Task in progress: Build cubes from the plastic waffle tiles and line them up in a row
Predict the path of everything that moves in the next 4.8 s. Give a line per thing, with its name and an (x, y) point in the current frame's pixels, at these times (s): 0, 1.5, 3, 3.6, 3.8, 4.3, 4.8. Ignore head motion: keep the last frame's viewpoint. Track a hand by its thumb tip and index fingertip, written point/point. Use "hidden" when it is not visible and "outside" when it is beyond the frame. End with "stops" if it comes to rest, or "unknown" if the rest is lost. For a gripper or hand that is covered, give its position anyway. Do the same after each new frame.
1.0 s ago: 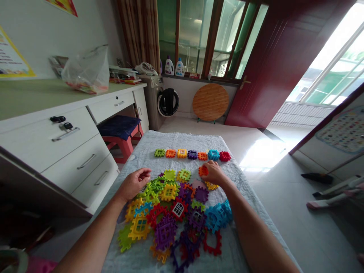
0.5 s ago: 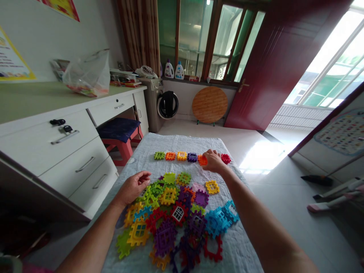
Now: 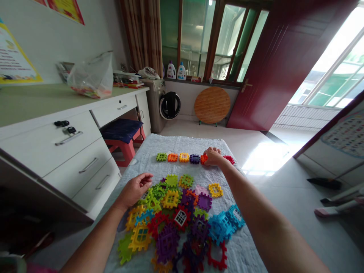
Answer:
yellow waffle tile: (216, 190) (214, 187) hidden (214, 183) stops
yellow window tile: hidden hidden (185, 182) (184, 182) (187, 181) (196, 175) (212, 180)
green window tile: (187, 181) (187, 181) (199, 186) stops
right hand: (205, 164)/(205, 156) (216, 193)/(213, 186) (201, 192)/(194, 182) (185, 187)/(186, 179) (189, 186)/(189, 179) (195, 179)/(196, 168) (211, 185)/(212, 178)

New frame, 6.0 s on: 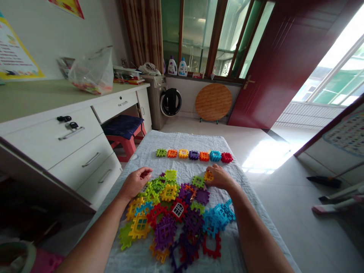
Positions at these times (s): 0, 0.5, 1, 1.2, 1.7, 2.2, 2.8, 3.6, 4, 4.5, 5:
yellow waffle tile: (208, 177) (209, 174) (185, 151) stops
yellow window tile: (209, 175) (210, 172) (186, 149) stops
left hand: (152, 175)/(153, 172) (152, 175)/(153, 172) (152, 175)/(153, 172) (152, 175)/(153, 172) (151, 175)/(153, 172) (151, 175)/(153, 172) (152, 176)/(153, 173) (162, 174)/(166, 173) (153, 169)/(157, 163) (150, 183)/(150, 182) (158, 184)/(154, 184)
right hand: (207, 183)/(208, 175) (208, 179)/(207, 170) (185, 157)/(184, 148) (184, 156)/(181, 147) (184, 159)/(180, 147) (193, 157)/(193, 143) (213, 177)/(211, 172) stops

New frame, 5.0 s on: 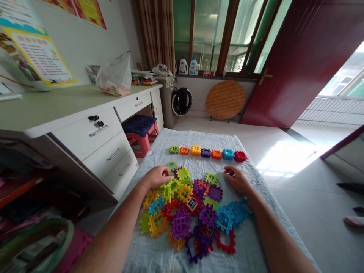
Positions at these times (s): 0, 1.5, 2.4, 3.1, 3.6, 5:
solid green waffle tile: hidden (165, 169) (173, 159) (176, 147) stops
left hand: (172, 178)/(168, 178) (167, 174)/(164, 166) (173, 165)/(171, 158) (172, 153)/(177, 146) (172, 153)/(177, 148) (181, 183)/(192, 178)
right hand: (227, 175)/(224, 170) (227, 175)/(224, 170) (227, 175)/(224, 170) (227, 175)/(224, 170) (227, 175)/(224, 170) (215, 181)/(212, 168)

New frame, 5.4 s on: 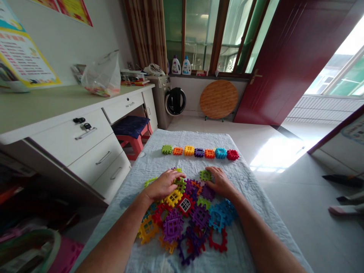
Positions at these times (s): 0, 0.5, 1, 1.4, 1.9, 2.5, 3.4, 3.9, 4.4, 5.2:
green window tile: (205, 175) (206, 176) (202, 175) (190, 176) (191, 174) (193, 173) (167, 146) (169, 148) stops
green lattice waffle tile: (179, 183) (175, 178) (174, 178) (176, 175) hidden hidden (168, 148) stops
left hand: (174, 186)/(186, 178) (174, 183)/(179, 178) (173, 188)/(178, 175) (177, 182)/(181, 166) (190, 181)/(195, 169) (191, 181)/(195, 169) (163, 150)/(167, 143) (164, 153)/(169, 146) (166, 153)/(172, 144) (166, 154)/(172, 147)
right hand: (208, 182)/(205, 169) (209, 182)/(205, 170) (203, 181)/(202, 168) (201, 176)/(201, 164) (214, 174)/(212, 168) (215, 174)/(212, 170) (215, 176)/(212, 171) stops

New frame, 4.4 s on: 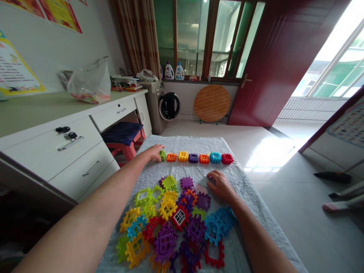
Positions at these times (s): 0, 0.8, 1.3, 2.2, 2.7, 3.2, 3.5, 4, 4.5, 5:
purple waffle tile: (187, 183) (187, 183) (187, 183) (187, 183) (187, 183) (187, 183) (187, 183) (191, 182) (202, 180) (201, 175)
left hand: (159, 161)/(165, 150) (159, 162)/(165, 153) (159, 162)/(166, 154) (159, 162)/(169, 149) (161, 162)/(168, 150) (159, 180)/(160, 167) (148, 176)/(147, 173) (144, 178)/(144, 176) stops
right hand: (210, 183)/(206, 178) (210, 184)/(206, 178) (210, 184)/(206, 178) (210, 184)/(206, 179) (209, 184)/(206, 179) (206, 186)/(203, 180) (195, 186)/(187, 175) (195, 187)/(191, 172) (205, 185)/(202, 170) (204, 200)/(204, 190)

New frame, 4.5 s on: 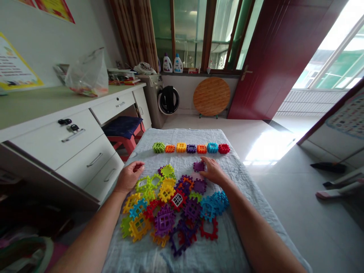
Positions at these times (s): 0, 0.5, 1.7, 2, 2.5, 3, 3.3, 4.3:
purple waffle tile: (198, 166) (196, 157) stops
purple waffle tile: (200, 186) (199, 184) (203, 175) (202, 174) (203, 172) (204, 178) (202, 178) (198, 170)
right hand: (202, 172)/(200, 158) (201, 185)/(202, 176) (205, 171)/(203, 171) (206, 170)/(204, 168) (204, 177)/(202, 175) (208, 185)/(205, 175) (207, 174)/(203, 167) (203, 167)/(199, 156)

